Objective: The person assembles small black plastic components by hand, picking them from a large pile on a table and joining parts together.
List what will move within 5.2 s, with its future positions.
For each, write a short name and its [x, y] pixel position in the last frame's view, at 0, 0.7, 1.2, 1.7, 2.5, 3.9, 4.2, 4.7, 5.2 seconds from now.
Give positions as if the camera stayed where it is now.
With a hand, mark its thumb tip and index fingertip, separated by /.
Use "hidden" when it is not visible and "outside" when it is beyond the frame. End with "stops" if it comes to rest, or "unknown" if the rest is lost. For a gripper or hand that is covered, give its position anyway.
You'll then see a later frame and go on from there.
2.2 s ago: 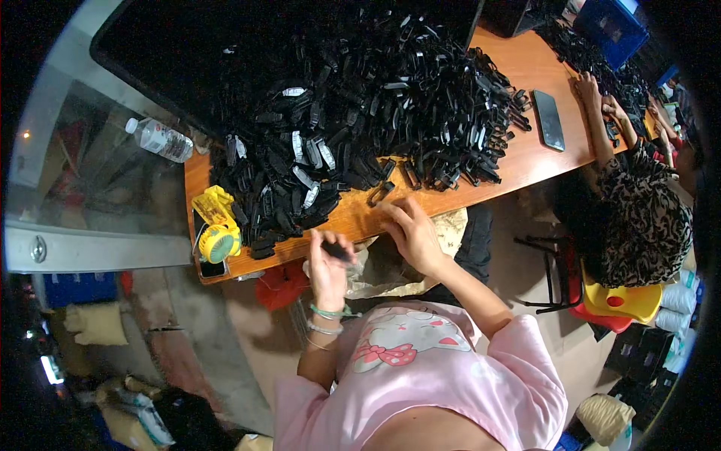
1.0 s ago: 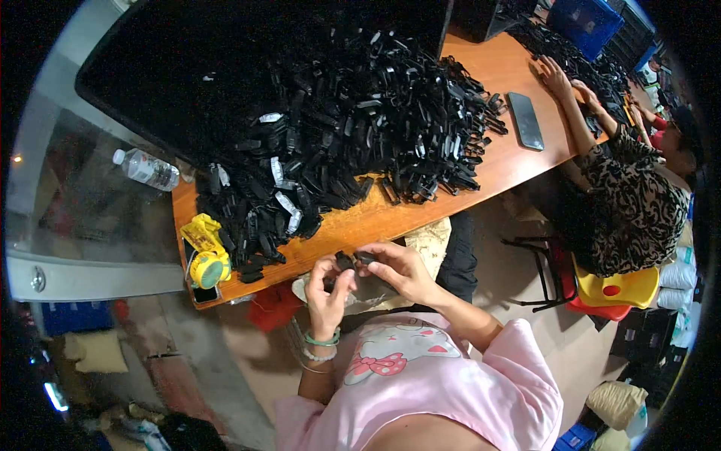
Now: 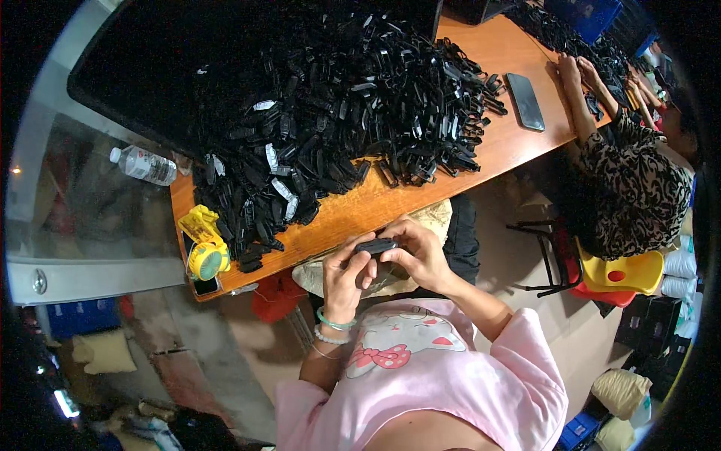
black plastic cover piece: hidden hidden [348, 223] [362, 249] [376, 242] hidden hidden hidden hidden
black plastic clip frame: [386, 174] [385, 185] [391, 207] [374, 248] [386, 239] hidden hidden hidden hidden
black plastic cover piece: hidden hidden hidden hidden hidden [368, 243] [370, 242] [388, 239] hidden
left hand: [366, 247]/[372, 231] [330, 191]/[331, 174] [356, 225]/[343, 212] [365, 253]/[360, 237] [373, 244]/[376, 232] [371, 247]/[367, 232] [376, 242]/[370, 232] [375, 237]/[382, 227] [320, 211]/[309, 213]
right hand: [383, 249]/[383, 233] [385, 196]/[392, 190] [384, 213]/[389, 191] [384, 256]/[372, 234] [383, 247]/[386, 231] [390, 251]/[385, 223] [393, 253]/[387, 222] [393, 243]/[397, 225] [424, 153]/[422, 139]

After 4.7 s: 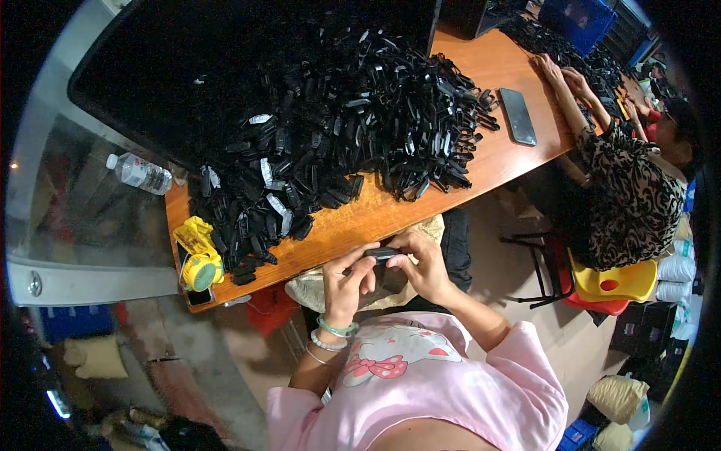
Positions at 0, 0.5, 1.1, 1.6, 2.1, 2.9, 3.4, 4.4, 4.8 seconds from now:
black plastic cover piece: hidden [307, 234] [351, 229] [341, 228] [341, 228] [355, 256] [371, 246] hidden hidden
black plastic clip frame: hidden hidden hidden hidden [392, 200] [369, 252] [379, 245] hidden hidden
black plastic cover piece: hidden hidden hidden hidden hidden [313, 237] [313, 237] [342, 248] [349, 261]
black plastic clip frame: hidden hidden hidden [369, 208] [369, 208] [369, 208] [369, 208] [381, 226] [368, 256]
left hand: [367, 252]/[374, 241] [313, 225]/[303, 227] [354, 230]/[346, 221] [348, 227]/[339, 219] [345, 230]/[340, 222] [362, 260]/[354, 248] [362, 250]/[363, 235] [350, 249]/[334, 238] [356, 266]/[348, 250]
right hand: [385, 258]/[389, 240] [417, 168]/[415, 154] [380, 199]/[374, 191] [384, 206]/[379, 183] [394, 207]/[389, 197] [380, 258]/[370, 238] [375, 252]/[373, 231] [377, 231]/[373, 213] [375, 262]/[361, 239]

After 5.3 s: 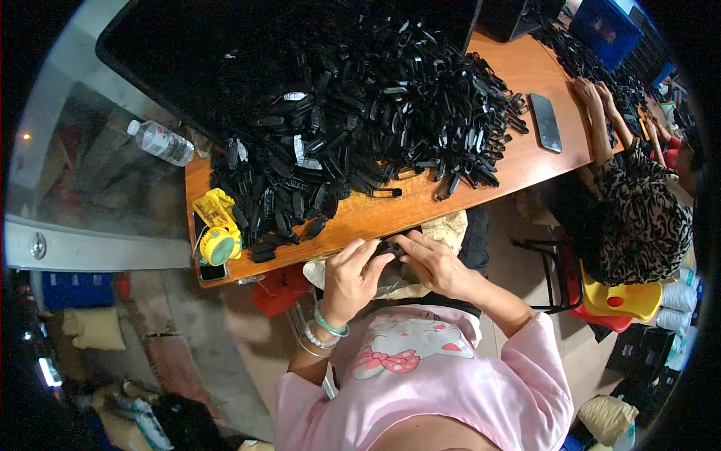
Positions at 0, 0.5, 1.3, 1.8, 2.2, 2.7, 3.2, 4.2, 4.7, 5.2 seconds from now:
black plastic clip frame: [386, 193] [386, 193] [400, 205] [388, 232] [398, 243] [401, 254] [397, 240] hidden hidden hidden
black plastic cover piece: hidden hidden [352, 215] [376, 244] [381, 249] [386, 256] [387, 242] hidden hidden hidden
black plastic cover piece: hidden hidden hidden [315, 225] [315, 225] [315, 225] [315, 225] [315, 225] [353, 228] [386, 230]
black plastic clip frame: hidden hidden hidden hidden hidden hidden [448, 186] [444, 189] [415, 193] [413, 191]
left hand: [387, 251]/[380, 236] [381, 250]/[382, 231] [353, 218]/[352, 205] [377, 250]/[378, 232] [389, 254]/[382, 236] [388, 259]/[383, 242] [400, 242]/[386, 223] [366, 239]/[363, 234] [357, 228]/[345, 225] [390, 236]/[385, 221]
right hand: [406, 256]/[394, 233] [400, 243]/[393, 228] [406, 209]/[403, 197] [396, 234]/[383, 218] [405, 251]/[393, 230] [410, 262]/[399, 239] [410, 254]/[402, 227] [453, 202]/[446, 182] [419, 197]/[418, 185] [422, 196]/[419, 191]

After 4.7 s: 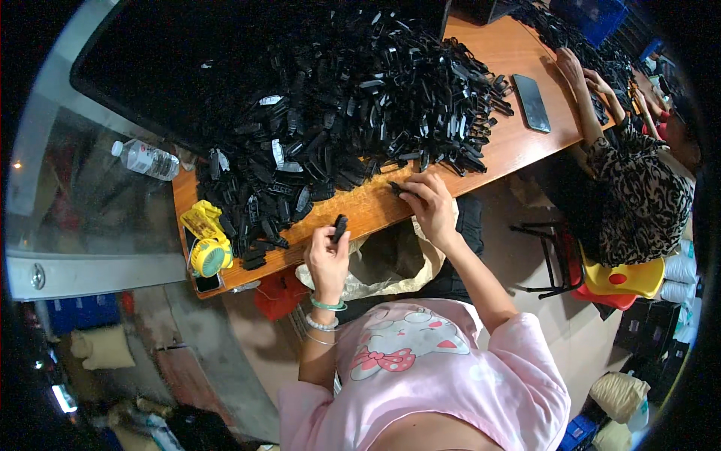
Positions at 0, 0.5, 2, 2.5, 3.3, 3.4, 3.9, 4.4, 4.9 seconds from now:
black plastic cover piece: [339, 229] [372, 229] [369, 239] [310, 239] hidden hidden hidden hidden hidden
black plastic clip frame: [399, 188] [396, 186] [376, 236] [313, 241] hidden hidden hidden hidden hidden
black plastic clip frame: hidden hidden [396, 183] [396, 183] [406, 201] [403, 219] [377, 248] [384, 243] [397, 249]
black plastic cover piece: hidden hidden hidden hidden hidden [340, 226] [359, 249] [366, 242] [372, 250]
left hand: [345, 229]/[333, 226] [378, 233]/[373, 219] [378, 236]/[377, 225] [307, 207]/[321, 211] [321, 214]/[312, 213] [343, 228]/[333, 213] [361, 253]/[351, 238] [375, 237]/[369, 223] [373, 246]/[375, 242]
right hand: [405, 192]/[403, 179] [408, 190]/[404, 185] [389, 248]/[383, 217] [396, 204]/[396, 186] [396, 203]/[388, 185] [396, 220]/[381, 199] [387, 255]/[372, 227] [386, 246]/[381, 213] [390, 261]/[391, 247]

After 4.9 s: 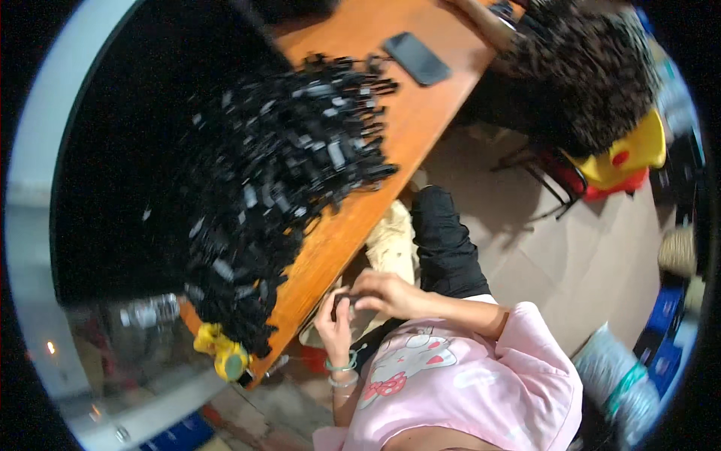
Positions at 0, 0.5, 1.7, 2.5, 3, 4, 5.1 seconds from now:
left hand: [342, 295]/[343, 289] [380, 312]/[377, 302] [363, 326]/[363, 320] [384, 188]/[382, 178] [350, 224]/[347, 208] [275, 242]/[250, 240] [278, 291]/[264, 286]
right hand: [360, 302]/[355, 289] [437, 272]/[436, 269] [439, 177]/[430, 192] [363, 129]/[348, 117] [376, 141]/[370, 128] [339, 273]/[331, 267] [332, 266]/[322, 254]

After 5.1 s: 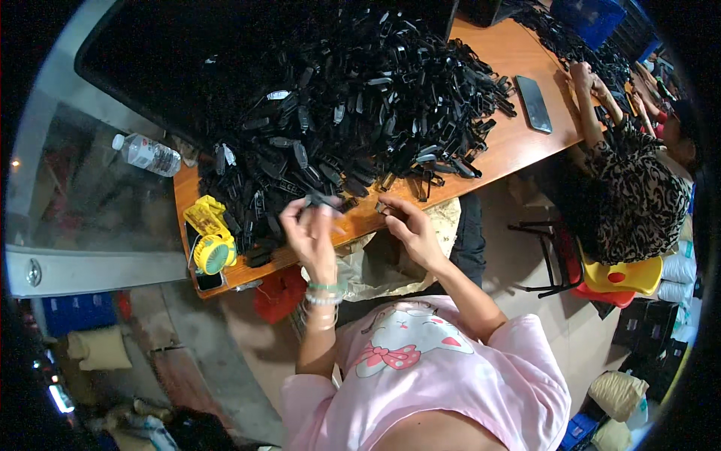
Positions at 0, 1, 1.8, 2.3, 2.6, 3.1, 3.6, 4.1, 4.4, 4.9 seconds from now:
black plastic cover piece: [326, 201] [370, 246] [378, 255] [384, 256] hidden hidden hidden hidden hidden hidden
black plastic clip frame: [384, 210] [381, 245] [386, 256] [391, 256] hidden hidden hidden hidden hidden hidden
left hand: [324, 204]/[308, 192] [380, 244]/[375, 233] [360, 254]/[372, 241] [369, 255]/[382, 245] [381, 257]/[379, 243] [343, 318]/[343, 315] [336, 323]/[325, 318] [340, 318]/[329, 313] [344, 310]/[335, 303] [340, 309]/[334, 300]
right hand: [387, 211]/[380, 196] [387, 260]/[382, 227] [387, 264]/[385, 243] [395, 259]/[391, 250] [423, 234]/[423, 229] [293, 438]/[285, 426] [291, 430]/[284, 416] [286, 426]/[281, 412] [289, 430]/[284, 417] [299, 440]/[294, 427]

